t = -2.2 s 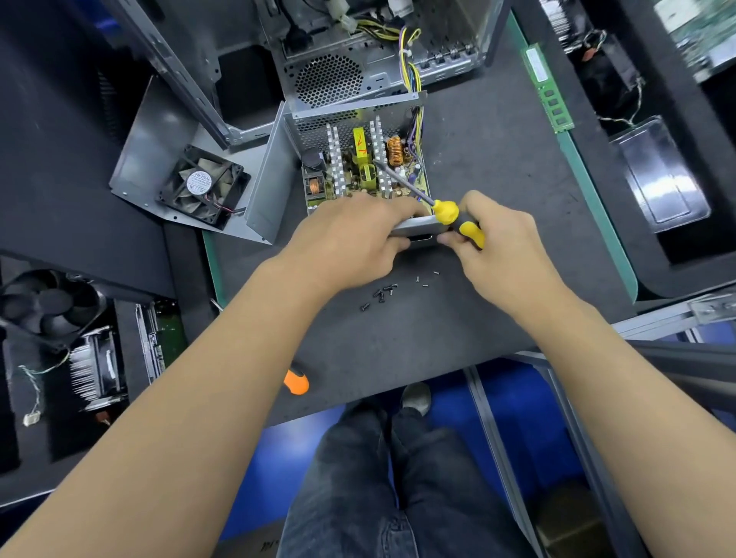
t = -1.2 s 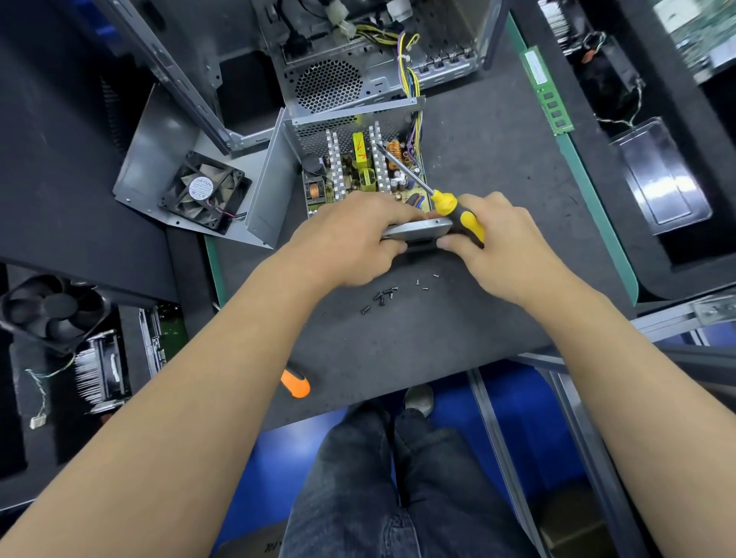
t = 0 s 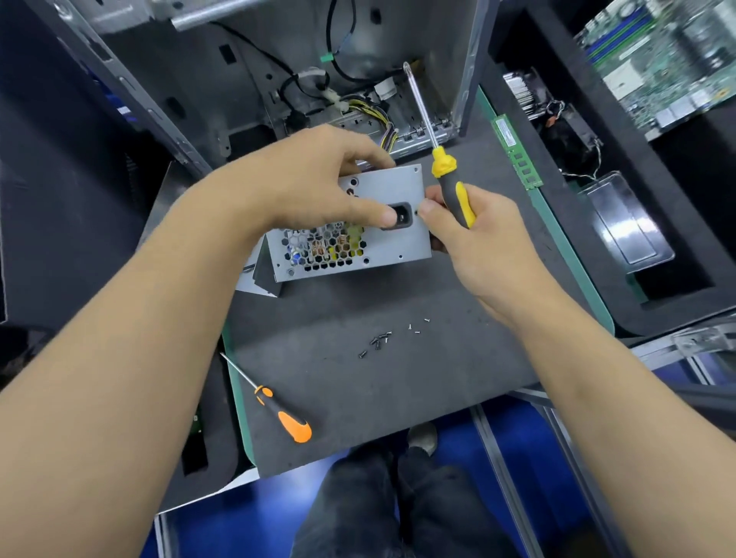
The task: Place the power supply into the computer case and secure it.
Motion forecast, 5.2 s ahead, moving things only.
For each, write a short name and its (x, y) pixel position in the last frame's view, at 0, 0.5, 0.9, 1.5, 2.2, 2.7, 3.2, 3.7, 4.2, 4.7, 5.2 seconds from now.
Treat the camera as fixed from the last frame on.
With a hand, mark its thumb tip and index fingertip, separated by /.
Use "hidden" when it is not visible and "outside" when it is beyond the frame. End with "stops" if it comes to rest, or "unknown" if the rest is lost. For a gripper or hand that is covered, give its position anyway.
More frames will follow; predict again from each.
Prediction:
yellow and black screwdriver: (444, 166) (493, 212) (450, 282) (494, 161) (465, 147) (487, 164) (498, 258) (451, 304) (528, 247) (393, 187) (363, 235)
small silver screw: (427, 320) (427, 320) (427, 320) (415, 220) hidden hidden hidden hidden hidden hidden hidden
small silver screw: (417, 331) (417, 331) (417, 331) (417, 331) (417, 331) (417, 331) (417, 331) (417, 330) (451, 267) hidden hidden
left hand: (391, 216)/(393, 179) (374, 208)/(386, 204) (376, 208)/(388, 207) (375, 214)/(392, 209) (375, 214)/(395, 207) (375, 209)/(394, 203) (371, 199)/(387, 198) (369, 196)/(384, 196) (371, 200)/(387, 198) (376, 204)/(376, 207) (374, 196)/(382, 199)
right hand: (422, 201)/(416, 208) (467, 231)/(477, 266) (428, 322)/(441, 313) (422, 212)/(462, 208) (419, 213)/(457, 213) (423, 212)/(465, 220) (443, 294)/(471, 298) (419, 329)/(432, 333) (457, 272)/(471, 265) (384, 210)/(400, 213) (394, 216)/(391, 228)

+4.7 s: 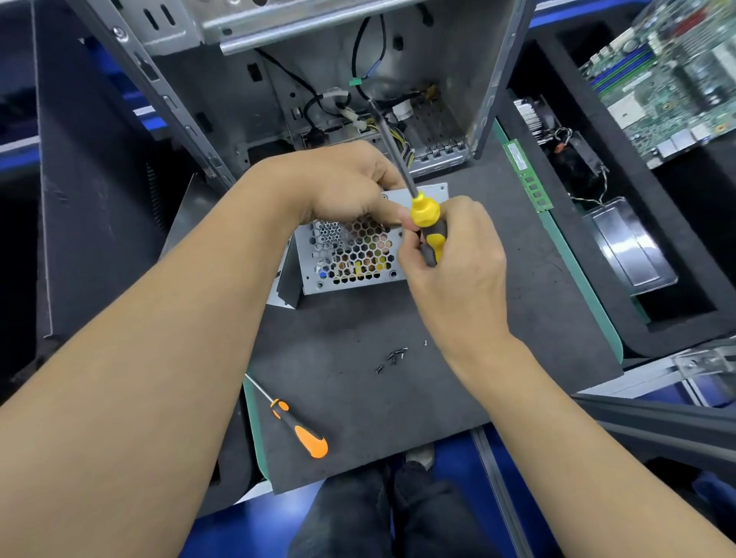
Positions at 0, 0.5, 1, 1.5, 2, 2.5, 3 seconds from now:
yellow and black screwdriver: (424, 211) (392, 255) (402, 298) (394, 296) (413, 300) (549, 206) (516, 197)
left hand: (403, 225)/(403, 227) (401, 217)/(409, 220) (396, 214)/(407, 216) stops
right hand: (414, 231)/(431, 236) (423, 237)/(421, 250) (429, 258)/(416, 252) (426, 252)/(414, 253) (436, 272)/(408, 245) (527, 219)/(539, 210) (573, 168)/(570, 180)

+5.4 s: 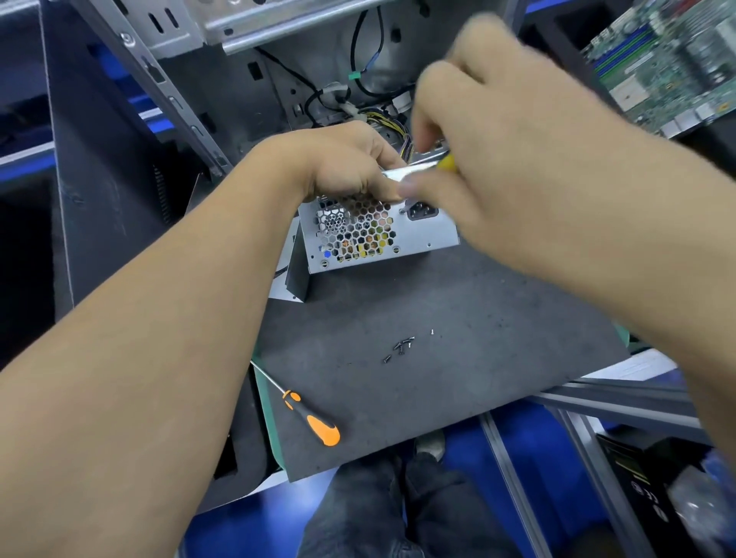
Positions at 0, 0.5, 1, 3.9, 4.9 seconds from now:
yellow and black screwdriver: hidden hidden (434, 172) (517, 133) (553, 179)
left hand: (387, 206)/(393, 208) (394, 201)/(396, 208) (394, 204)/(398, 209) (401, 201)/(404, 207) (420, 193)/(426, 194)

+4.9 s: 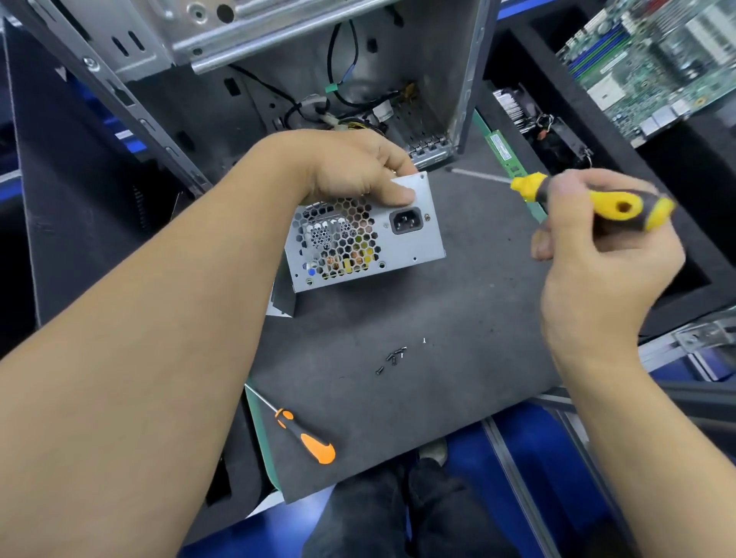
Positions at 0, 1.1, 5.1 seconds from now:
yellow and black screwdriver: (531, 186) (499, 215) hidden
right hand: (567, 173)/(574, 182) (530, 193)/(533, 208) unknown

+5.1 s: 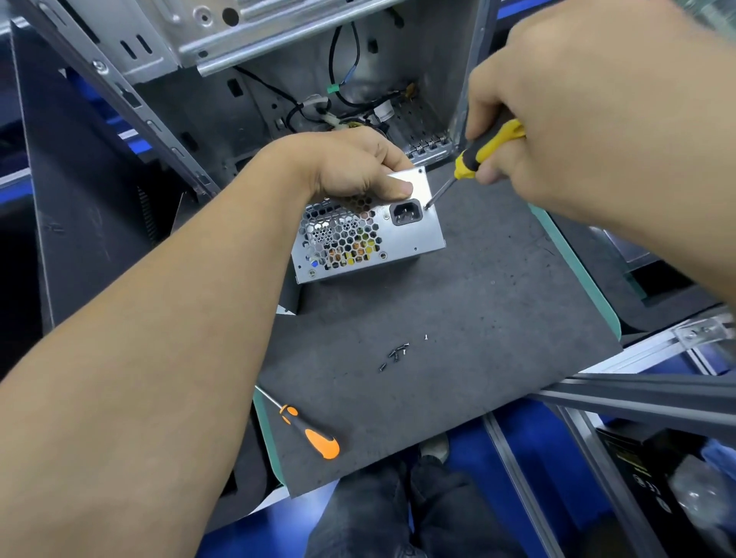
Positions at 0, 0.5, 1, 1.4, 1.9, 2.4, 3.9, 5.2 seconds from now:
yellow and black screwdriver: hidden hidden (448, 154) (443, 156) (445, 151) (434, 139) (433, 140) (465, 161)

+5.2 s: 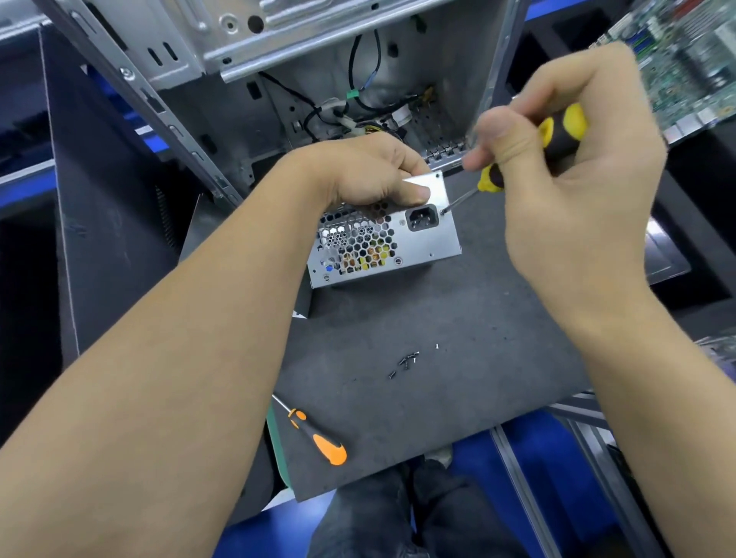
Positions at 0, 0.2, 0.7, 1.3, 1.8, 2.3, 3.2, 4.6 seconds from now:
open metal power supply unit: (383, 232) (385, 241) (391, 261) (387, 275) stops
yellow and black screwdriver: (491, 178) (576, 202) (489, 297) (517, 298) (526, 283) (527, 272) (478, 225) (500, 267)
black power supply fan with white label: hidden hidden (236, 277) (236, 277) (246, 268) (249, 278) (363, 269) hidden
left hand: (417, 201)/(422, 205) (424, 209)/(430, 212) (450, 294)/(456, 276) (301, 272)/(291, 270) (276, 289)/(228, 253) (281, 286)/(213, 253) (326, 264)/(331, 224) (408, 340)/(384, 295)
right hand: (498, 108)/(519, 116) (666, 44)/(641, 95) (467, 306)/(472, 286) (467, 303)/(481, 268) (488, 263)/(492, 247) (485, 246)/(487, 229) (415, 226)/(423, 222) (467, 272)/(457, 274)

